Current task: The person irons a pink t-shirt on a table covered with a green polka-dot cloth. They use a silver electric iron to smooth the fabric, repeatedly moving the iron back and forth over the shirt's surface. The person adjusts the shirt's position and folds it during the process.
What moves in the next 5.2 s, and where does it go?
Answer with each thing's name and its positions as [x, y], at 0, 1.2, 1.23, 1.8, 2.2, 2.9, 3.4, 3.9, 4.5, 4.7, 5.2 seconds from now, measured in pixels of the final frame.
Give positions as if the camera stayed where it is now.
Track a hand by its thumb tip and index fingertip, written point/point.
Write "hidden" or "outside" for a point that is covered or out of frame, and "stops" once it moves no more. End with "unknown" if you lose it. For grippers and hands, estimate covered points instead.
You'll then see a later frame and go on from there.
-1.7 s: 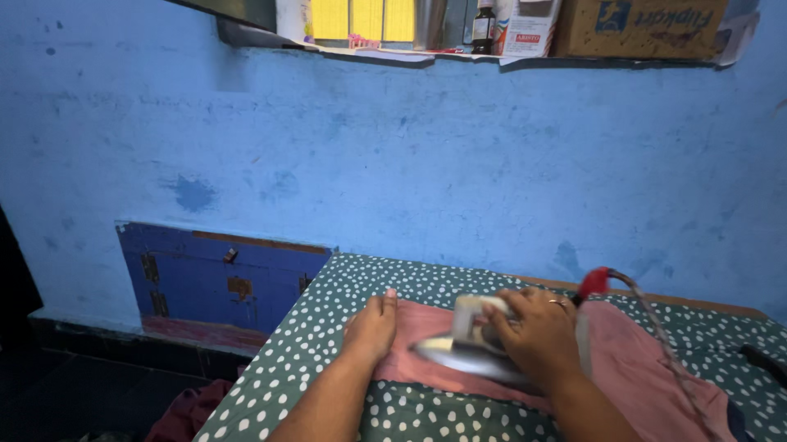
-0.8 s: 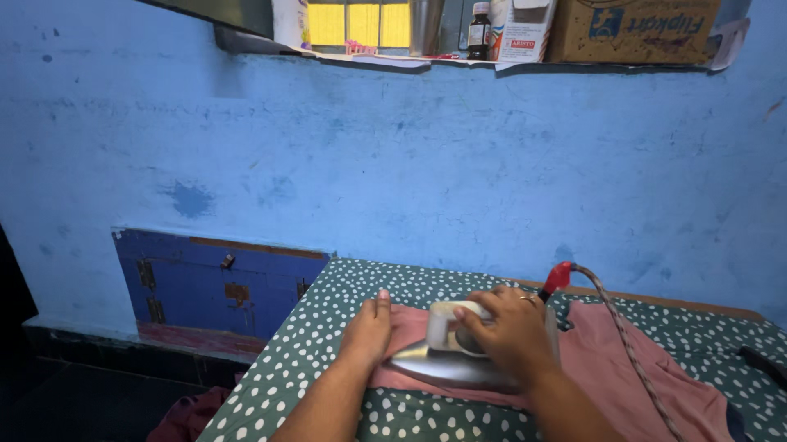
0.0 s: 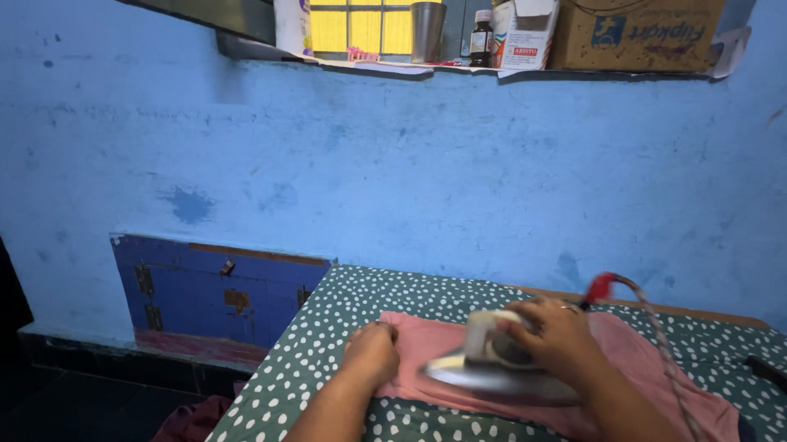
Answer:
silver electric iron with white handle: [509, 362] [459, 345] [460, 346] [473, 367] [570, 378] [491, 358] [614, 393] [585, 379] [537, 361] [521, 377] [497, 375]
left hand: [385, 346]/[394, 336] [341, 291]/[362, 302] [341, 291]/[362, 302] [370, 299]/[377, 312] [395, 344]/[400, 333] [391, 352]/[395, 335] [391, 350]/[396, 332] [392, 346]/[395, 334] [396, 318]/[385, 315] [383, 303]/[377, 310] [377, 299]/[376, 310]
right hand: [503, 323]/[509, 308] [444, 304]/[460, 293] [445, 305]/[461, 294] [468, 329]/[471, 311] [561, 339]/[573, 324] [477, 310]/[499, 303] [597, 341]/[618, 338] [565, 328]/[587, 326] [523, 317]/[542, 311] [513, 334]/[522, 320] [488, 332]/[498, 316]

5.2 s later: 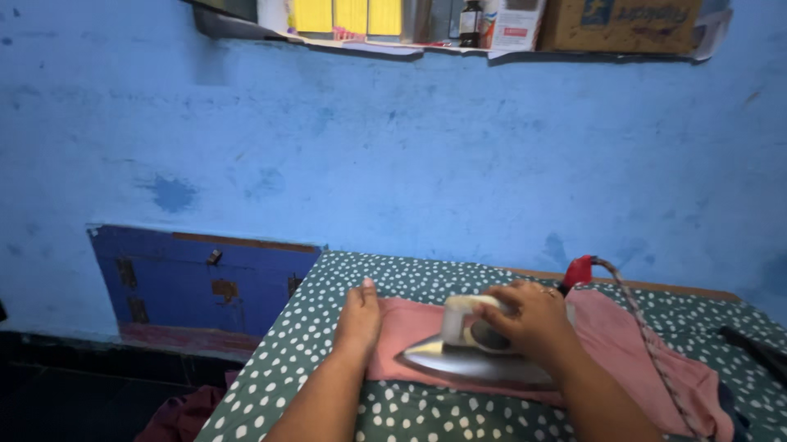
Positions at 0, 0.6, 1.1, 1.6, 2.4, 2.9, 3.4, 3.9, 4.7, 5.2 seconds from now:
silver electric iron with white handle: [486, 346] [467, 322] [465, 320] [479, 325] [590, 346] [536, 345] [503, 337] [467, 324] [553, 364] [542, 347]
left hand: [366, 278]/[365, 289] [363, 275]/[366, 292] [364, 275]/[367, 293] [379, 307]/[369, 289] [381, 325]/[384, 312] [382, 325]/[382, 306] [377, 287]/[367, 290] [355, 273]/[362, 282] [407, 325]/[394, 309] [402, 325]/[390, 310]
right hand: [477, 305]/[486, 290] [451, 283]/[469, 275] [449, 282]/[467, 275] [464, 280]/[485, 282] [572, 296]/[593, 297] [528, 301]/[542, 291] [495, 298]/[508, 286] [453, 284]/[470, 276] [551, 326]/[555, 306] [532, 303]/[552, 302]

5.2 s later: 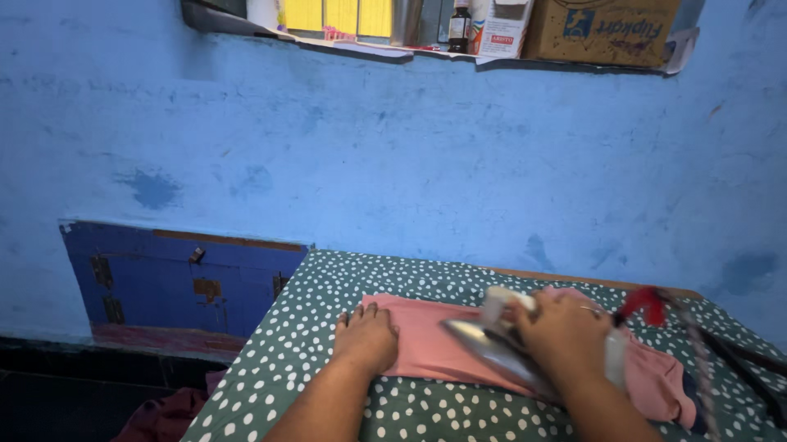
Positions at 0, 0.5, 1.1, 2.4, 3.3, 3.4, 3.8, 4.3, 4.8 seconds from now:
silver electric iron with white handle: [529, 346] [475, 337] [459, 339] [450, 323] [431, 331] [432, 338] [481, 358] [482, 363] [575, 360]
left hand: [394, 326]/[381, 312] [378, 316]/[369, 300] [373, 333]/[368, 312] [339, 279]/[338, 286] [354, 283]/[357, 294] [365, 288]/[364, 301] [379, 325]/[378, 316] stops
right hand: [519, 304]/[537, 303] [467, 294]/[487, 293] [449, 308]/[460, 289] [436, 287]/[445, 273] [420, 296]/[424, 275] [424, 304]/[426, 284] [477, 326]/[472, 302] [479, 330]/[476, 305] [558, 315]/[574, 311]

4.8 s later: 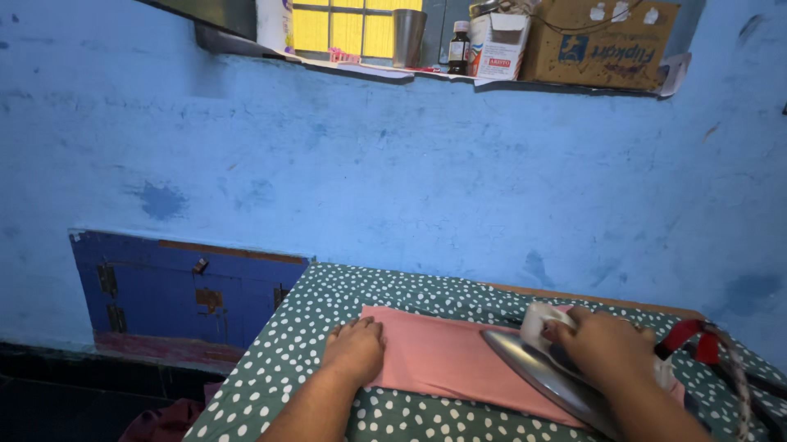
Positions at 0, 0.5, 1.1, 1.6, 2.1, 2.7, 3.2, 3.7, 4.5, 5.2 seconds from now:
silver electric iron with white handle: [571, 373] [529, 357] [468, 339] [426, 341] [496, 363] [456, 360] [429, 347] [555, 390] [775, 382] outside
left hand: [383, 336]/[378, 326] [379, 337]/[376, 326] [378, 335]/[372, 314] [375, 336]/[368, 316] [375, 335]/[371, 324] [368, 334]/[367, 322] [367, 338]/[366, 318] [366, 341]/[368, 328] [364, 338]/[366, 330] [360, 336]/[362, 325]
right hand: [553, 327]/[569, 324] [527, 322]/[536, 309] [465, 305]/[479, 299] [423, 307]/[433, 295] [504, 323]/[516, 315] [467, 316]/[476, 318] [433, 304]/[444, 303] [558, 352]/[556, 329] [775, 349]/[779, 308] outside

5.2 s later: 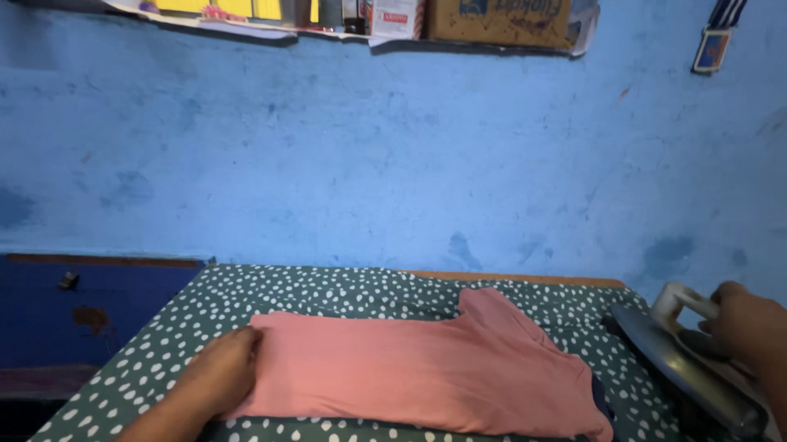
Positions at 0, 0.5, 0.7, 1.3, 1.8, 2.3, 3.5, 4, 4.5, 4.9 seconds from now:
silver electric iron with white handle: [698, 361] [653, 386] stops
pink t-shirt: [433, 372] [426, 362] [421, 359] stops
right hand: [700, 329]/[722, 305] [543, 354]/[563, 344] [529, 346]/[539, 332] [540, 331]/[541, 321] [569, 342]/[589, 334] [504, 325]/[526, 305] [478, 377]/[490, 360] [510, 339]/[527, 322] [522, 329]/[518, 319] [529, 319]/[530, 299]

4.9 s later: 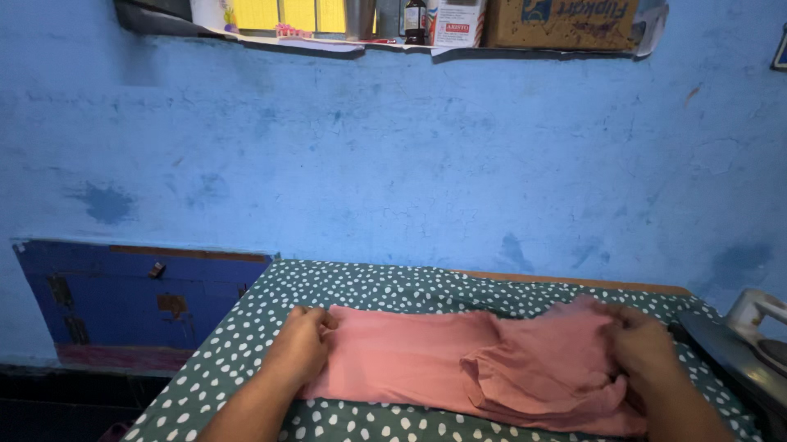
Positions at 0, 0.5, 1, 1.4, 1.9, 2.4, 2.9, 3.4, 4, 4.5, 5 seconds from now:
silver electric iron with white handle: [745, 356] [745, 356] [745, 356] outside [719, 336] [540, 382] [533, 385] [529, 396] [536, 376] [543, 376] [539, 390]
left hand: [327, 338]/[332, 326] [352, 339]/[351, 323] [366, 353]/[349, 326] [370, 351]/[348, 322] [362, 347]/[338, 319] [363, 349]/[342, 321] [361, 350]/[342, 326] stops
right hand: [598, 330]/[598, 310] [448, 370]/[456, 327] [642, 314]/[637, 297] outside [746, 343]/[749, 298] [544, 336]/[546, 306] [515, 319]/[541, 317] [515, 324]/[534, 310] [536, 318]/[543, 299] [526, 321]/[542, 300] [525, 328]/[538, 309]

